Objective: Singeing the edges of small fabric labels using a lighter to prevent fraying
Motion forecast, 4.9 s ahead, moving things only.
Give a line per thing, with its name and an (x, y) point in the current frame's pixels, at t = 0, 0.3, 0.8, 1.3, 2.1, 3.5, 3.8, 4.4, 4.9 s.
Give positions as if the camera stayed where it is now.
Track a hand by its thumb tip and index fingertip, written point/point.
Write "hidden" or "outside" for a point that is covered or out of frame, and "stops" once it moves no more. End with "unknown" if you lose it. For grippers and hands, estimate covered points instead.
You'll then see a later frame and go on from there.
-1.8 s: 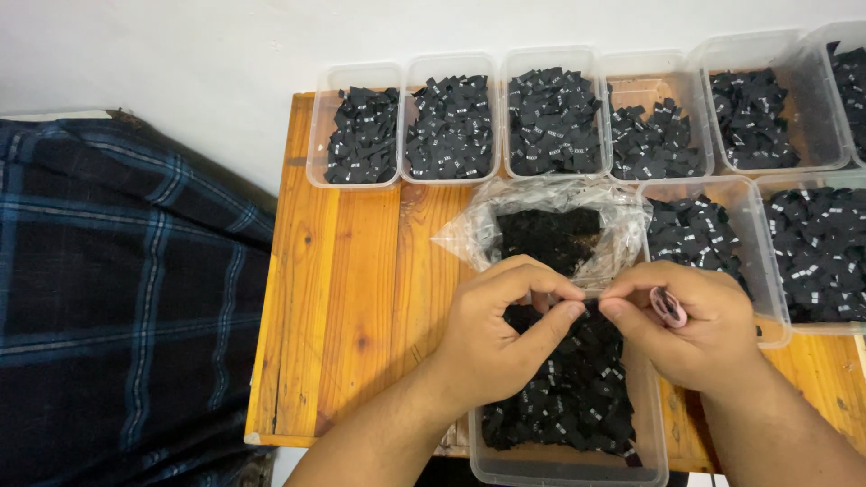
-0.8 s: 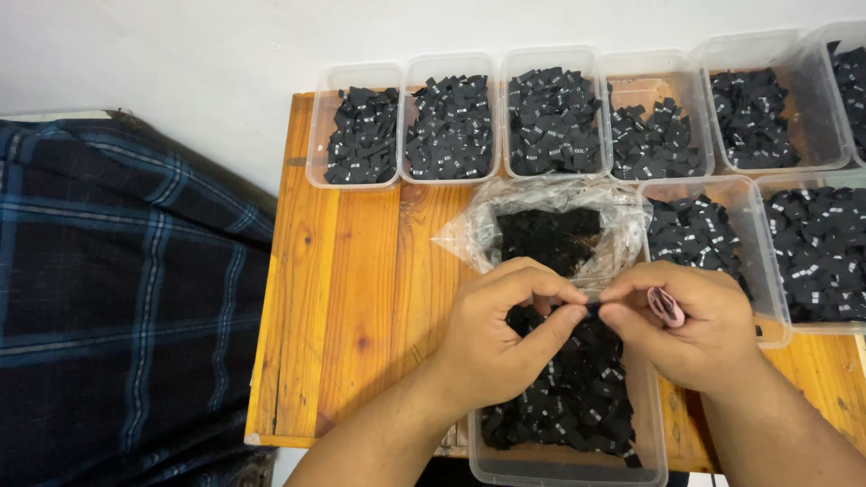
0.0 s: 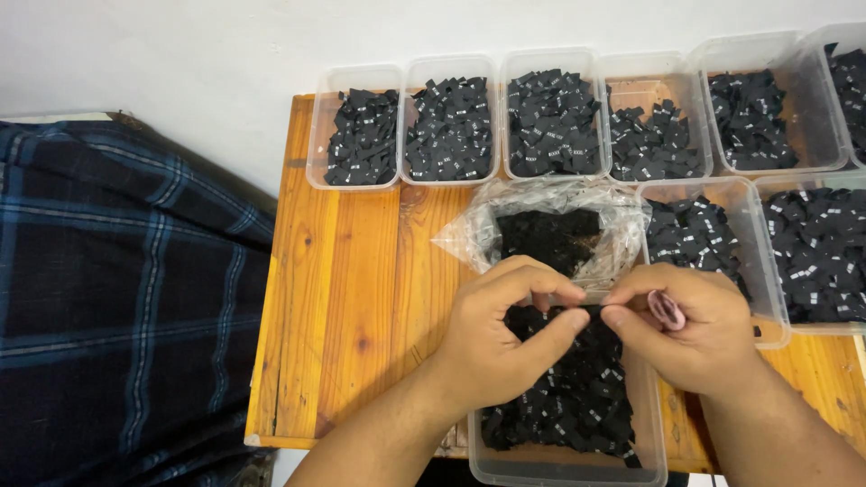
left hand: (580, 313)/(580, 301) (587, 314)/(593, 293) (586, 311)/(587, 311) (593, 324)/(595, 294) (597, 325)/(593, 313) (588, 317)/(584, 320) (588, 318)/(585, 321) (584, 313)/(584, 316) (600, 332)/(591, 301)

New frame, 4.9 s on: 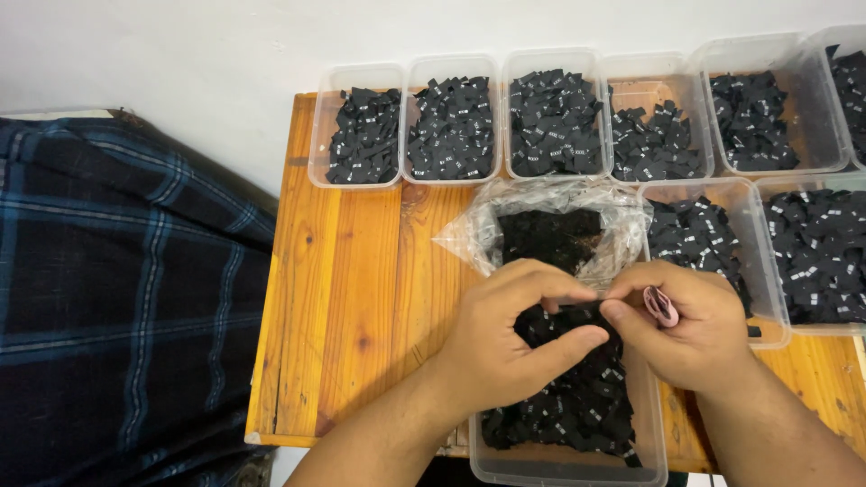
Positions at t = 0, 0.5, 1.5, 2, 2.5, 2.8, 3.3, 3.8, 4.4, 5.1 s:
pink lighter: (660, 306) (663, 311) (662, 325) (659, 323) (658, 315) stops
left hand: (603, 331)/(594, 301) (586, 309)/(586, 303) (597, 331)/(586, 329) (597, 325)/(587, 320) (585, 314)/(582, 317) (581, 313)/(581, 315) (578, 308)/(574, 314) (583, 315)/(591, 315) stops
right hand: (608, 304)/(610, 299) (607, 313)/(608, 299) (599, 329)/(598, 310) (600, 324)/(599, 316) (596, 316)/(604, 313) (594, 315)/(600, 308) (594, 316)/(602, 309) stops

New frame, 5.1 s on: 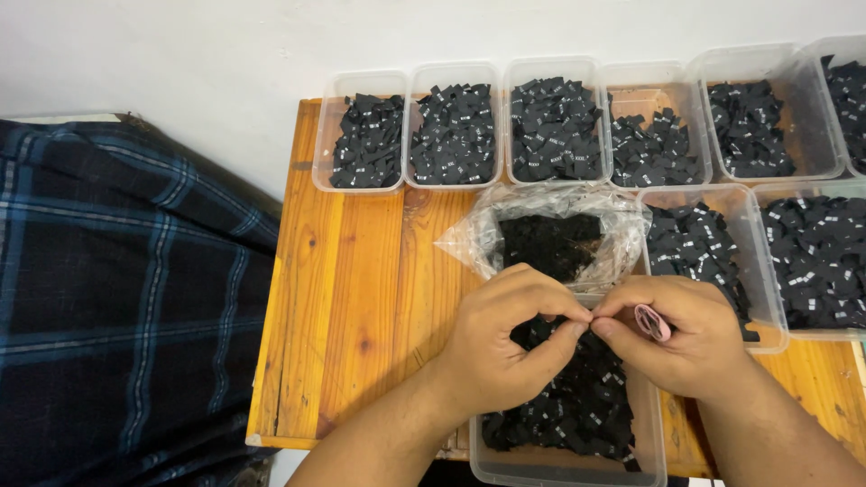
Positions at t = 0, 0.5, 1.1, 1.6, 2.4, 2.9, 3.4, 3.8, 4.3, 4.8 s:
pink lighter: (652, 322) (648, 323) (644, 325) (643, 323) (639, 336) (642, 323) stops
left hand: (581, 316)/(586, 321) (586, 317)/(591, 313) (584, 317)/(592, 316) (585, 318)/(590, 318) (588, 330)/(605, 329) (588, 323)/(596, 319) stops
right hand: (594, 320)/(600, 317) (592, 322)/(601, 321) (597, 325)/(604, 327) (592, 322)/(598, 321) (593, 339)/(598, 331) (594, 324)/(605, 326) stops

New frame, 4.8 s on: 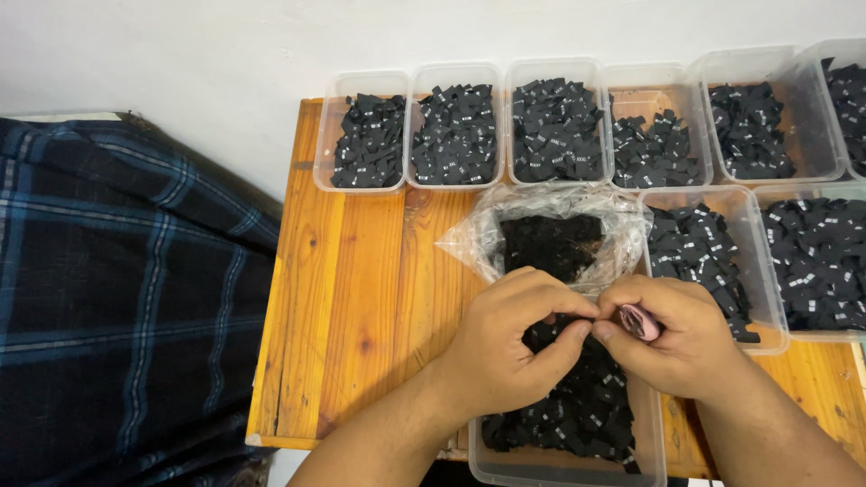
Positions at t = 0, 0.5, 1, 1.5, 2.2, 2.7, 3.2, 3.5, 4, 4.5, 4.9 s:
pink lighter: (639, 322) (639, 321) (637, 321) (636, 321) (636, 320) (644, 317) (655, 320) (661, 317) stops
left hand: (589, 321)/(596, 315) (589, 320)/(595, 313) (587, 321)/(594, 315) (588, 320)/(594, 313) (588, 318)/(595, 312) (587, 317)/(589, 320) (589, 317)/(586, 314) (586, 314)/(578, 311) (589, 320)/(583, 317) (589, 321)/(585, 321) (592, 324)/(596, 312)
right hand: (594, 321)/(602, 320) (594, 322)/(603, 319) (593, 322)/(602, 319) (592, 320)/(602, 319) (594, 320)/(603, 319) (596, 326)/(596, 300) (600, 320)/(602, 316) (607, 335)/(611, 304) (604, 320)/(615, 319) stops

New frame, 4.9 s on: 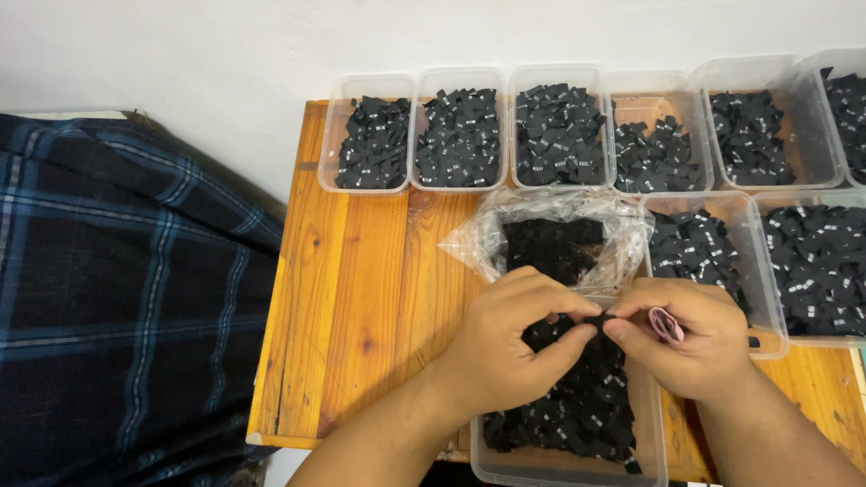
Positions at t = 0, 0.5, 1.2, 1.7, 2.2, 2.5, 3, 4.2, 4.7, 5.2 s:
pink lighter: (667, 325) (656, 321) (653, 318) (651, 318) (649, 317) (649, 318) (645, 317) stops
right hand: (605, 321)/(616, 320) (600, 317)/(607, 316) (598, 322)/(604, 310) stops

